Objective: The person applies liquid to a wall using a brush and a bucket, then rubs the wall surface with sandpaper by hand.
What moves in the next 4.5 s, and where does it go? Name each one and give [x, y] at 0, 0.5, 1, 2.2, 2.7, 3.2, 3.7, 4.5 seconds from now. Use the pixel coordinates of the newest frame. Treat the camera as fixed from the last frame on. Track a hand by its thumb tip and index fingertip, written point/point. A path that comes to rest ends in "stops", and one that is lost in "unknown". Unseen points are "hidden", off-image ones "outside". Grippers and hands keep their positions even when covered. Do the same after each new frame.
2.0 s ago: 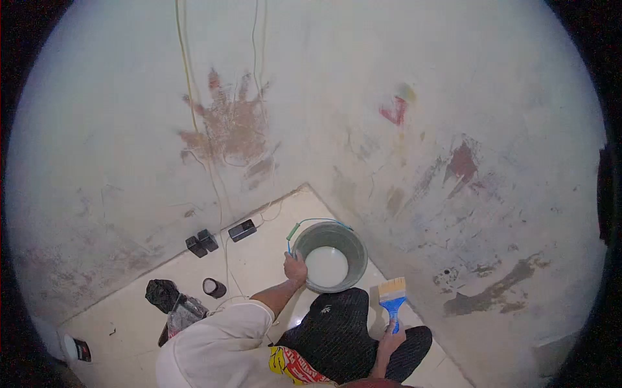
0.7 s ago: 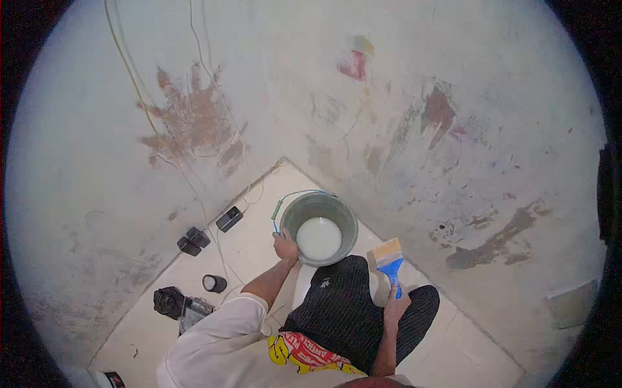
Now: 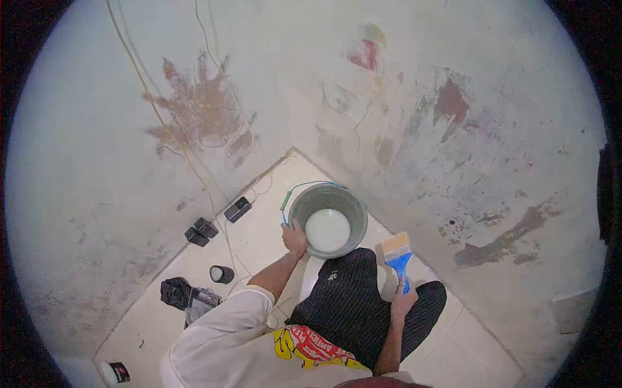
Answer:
gray-green plastic bucket: [328, 221] [327, 221] [322, 223] [309, 225] [241, 267] [184, 368] outside hidden
blue-handled paintbrush: [398, 259] [399, 259] [400, 262] [405, 249] [300, 349] [324, 373] outside hidden
left hand: [295, 217]/[288, 223] [296, 221]/[285, 220] [292, 228]/[283, 227] [310, 262]/[300, 252] [234, 322]/[234, 315] outside unknown
right hand: [404, 276]/[404, 276] [404, 276]/[402, 279] [404, 278]/[402, 280] [416, 273]/[411, 283] outside outside outside unknown

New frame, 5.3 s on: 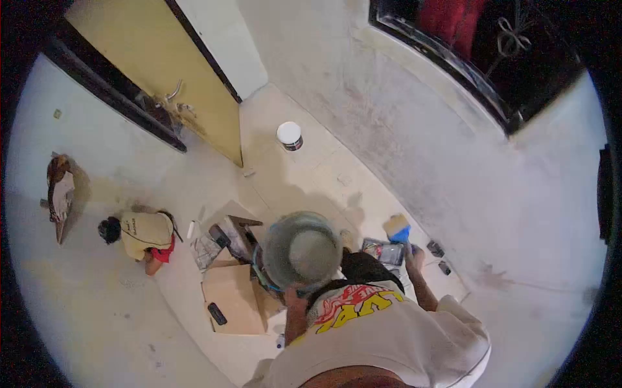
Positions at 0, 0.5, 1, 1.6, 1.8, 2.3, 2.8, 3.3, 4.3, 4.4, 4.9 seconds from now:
gray-green plastic bucket: [301, 252] [263, 178] [242, 128] [238, 108] [232, 96] [230, 76] [248, 70] [253, 71] [257, 74] [256, 69] [258, 82]
blue-handled paintbrush: [400, 234] [379, 190] [356, 185] [327, 163] [327, 145] [321, 144] [297, 191] [315, 124] [284, 198] [291, 181] [302, 93]
left hand: [307, 285]/[299, 279] [269, 206]/[260, 201] [230, 141]/[233, 142] [224, 117]/[226, 117] [220, 108]/[222, 108] [217, 85]/[216, 86] [229, 76]/[231, 78] [234, 78]/[235, 76] [238, 85]/[239, 83] [237, 82]/[238, 77] [245, 92]/[245, 91]
right hand: [408, 239]/[409, 243] [384, 198]/[388, 202] [354, 195]/[357, 201] [326, 168]/[329, 175] [327, 154]/[329, 159] [323, 151]/[322, 157] [295, 190]/[290, 196] [307, 130]/[308, 136] [277, 200]/[277, 208] [286, 185]/[287, 192] [304, 101]/[308, 104]

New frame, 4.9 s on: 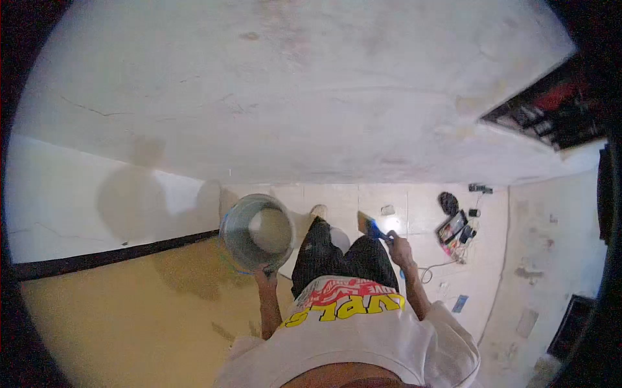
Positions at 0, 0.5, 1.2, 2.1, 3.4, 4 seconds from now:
gray-green plastic bucket: [258, 233] [261, 220] [265, 214] [275, 205] [267, 214] [267, 214]
blue-handled paintbrush: [374, 230] [296, 198] [288, 190] [260, 192] [254, 196] [254, 196]
left hand: [270, 263]/[265, 260] [275, 239]/[269, 238] [269, 228]/[271, 227] [258, 217]/[254, 216] [268, 213]/[263, 209] [267, 216]/[261, 213]
right hand: [387, 237]/[389, 234] [313, 195]/[313, 191] [304, 190]/[301, 186] [269, 189]/[264, 185] [379, 210]/[383, 209] [376, 204]/[380, 206]

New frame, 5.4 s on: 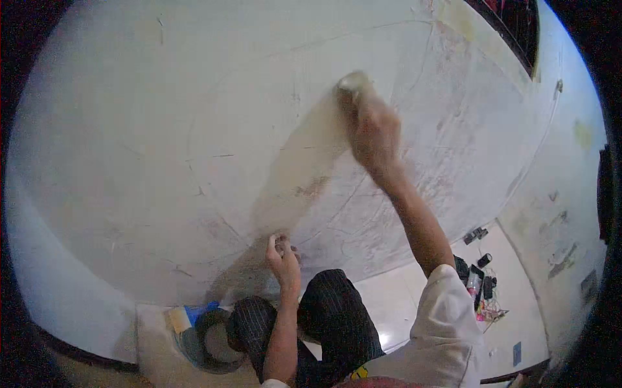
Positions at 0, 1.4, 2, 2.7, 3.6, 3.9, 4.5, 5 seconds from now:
piece of sandpaper: [353, 85] [376, 89] [382, 84] [380, 156] [365, 95] [382, 107] hidden hidden
left hand: [284, 233]/[286, 233] [312, 254]/[310, 250] [314, 256]/[310, 250] [312, 254]/[309, 249] [319, 258]/[316, 253] [312, 256]/[308, 250] [261, 350]/[261, 347] [263, 340]/[263, 339]
right hand: [349, 104]/[352, 94] [358, 117]/[354, 102] [364, 107]/[363, 92] [402, 135]/[380, 130] [355, 117]/[348, 106] [373, 131]/[374, 122] unknown

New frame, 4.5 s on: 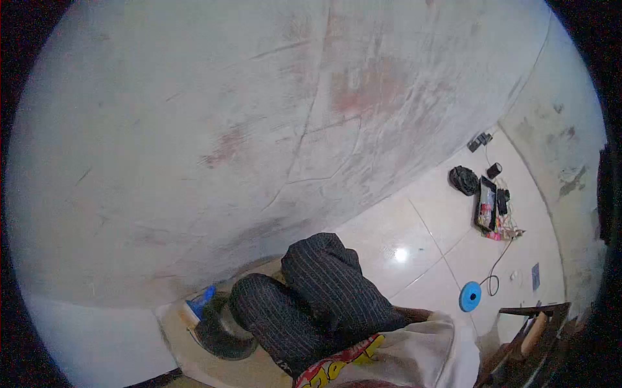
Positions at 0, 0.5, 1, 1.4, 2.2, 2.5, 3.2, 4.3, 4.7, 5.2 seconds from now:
piece of sandpaper: hidden hidden hidden hidden hidden [389, 265] [359, 193] outside outside [205, 6]
left hand: [269, 327]/[269, 322] [271, 312]/[271, 309] [272, 319]/[272, 316] [273, 330]/[274, 326] [286, 339]/[287, 336] [288, 347]/[288, 343] [262, 273]/[245, 253] [49, 167]/[58, 144] [47, 177]/[56, 152] [47, 182]/[58, 159]

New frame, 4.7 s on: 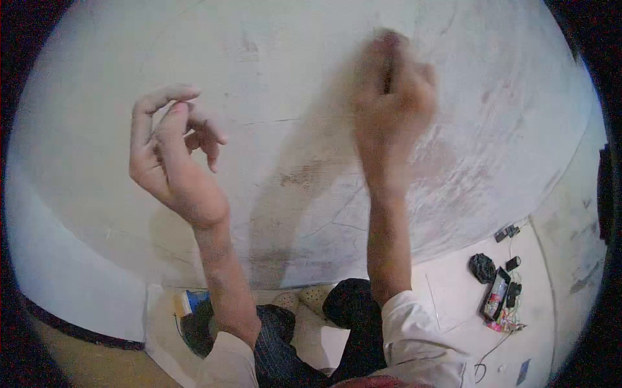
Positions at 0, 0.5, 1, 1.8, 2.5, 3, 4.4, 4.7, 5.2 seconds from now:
piece of sandpaper: [389, 54] [333, 54] [379, 54] [321, 77] [426, 66] [383, 56] [449, 68] [307, 59] [341, 54]
left hand: [172, 102]/[190, 91] [165, 106]/[184, 97] [151, 109]/[171, 96] [149, 112]/[168, 96] [169, 101]/[187, 93] [164, 97]/[181, 87] [154, 100]/[167, 88] [166, 87]/[184, 77] [158, 92]/[177, 83]
right hand: [370, 52]/[373, 45] [330, 68]/[329, 52] [362, 55]/[364, 42] [327, 68]/[329, 56] [401, 58]/[405, 48] [368, 67]/[366, 56] [413, 66]/[417, 52] [326, 80]/[323, 59] [350, 72]/[343, 58]

